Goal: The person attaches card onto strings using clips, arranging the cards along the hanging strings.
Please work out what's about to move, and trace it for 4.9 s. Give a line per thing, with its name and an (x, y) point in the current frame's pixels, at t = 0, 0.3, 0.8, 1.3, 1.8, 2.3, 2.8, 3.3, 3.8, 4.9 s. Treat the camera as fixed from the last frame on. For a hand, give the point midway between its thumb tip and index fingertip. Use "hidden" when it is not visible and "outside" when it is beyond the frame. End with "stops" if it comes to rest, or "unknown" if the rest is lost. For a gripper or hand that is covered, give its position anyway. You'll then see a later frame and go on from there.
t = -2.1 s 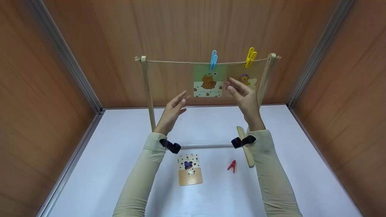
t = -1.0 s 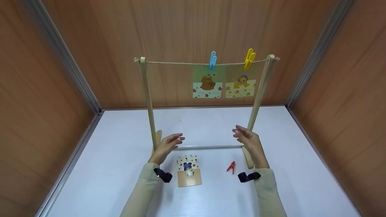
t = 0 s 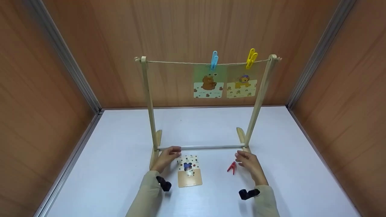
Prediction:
left hand: (178, 151) (178, 153) (176, 156) (177, 159) (178, 160) stops
right hand: (234, 154) (233, 157) (232, 162) (229, 165) (227, 167) stops

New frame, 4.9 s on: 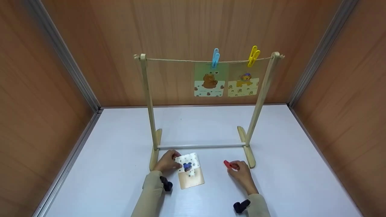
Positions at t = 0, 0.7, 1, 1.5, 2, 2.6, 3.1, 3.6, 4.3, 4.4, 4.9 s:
spotted white and tan bear card: (190, 171) (190, 168) (190, 167) (187, 165) (186, 159) (181, 144) (180, 133) (178, 119) (176, 107) (177, 105) (177, 97)
red clothespin: (229, 165) (227, 165) (226, 164) (225, 159) (222, 154) (218, 144) (214, 135) (209, 123) (203, 105) (203, 103) (199, 90)
left hand: (178, 162) (179, 158) (177, 156) (175, 153) (173, 146) (168, 133) (165, 121) (163, 109) (161, 97) (161, 95) (160, 87)
right hand: (227, 168) (224, 164) (225, 162) (225, 157) (222, 151) (217, 141) (213, 132) (208, 120) (204, 101) (203, 98) (199, 87)

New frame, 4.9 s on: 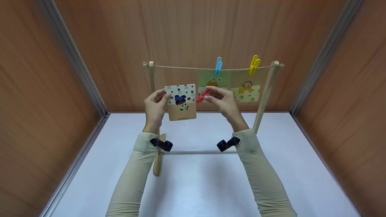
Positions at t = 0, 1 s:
spotted white and tan bear card: (182, 102) (182, 90)
red clothespin: (203, 96) (194, 74)
left hand: (166, 92) (166, 78)
right hand: (203, 93) (195, 69)

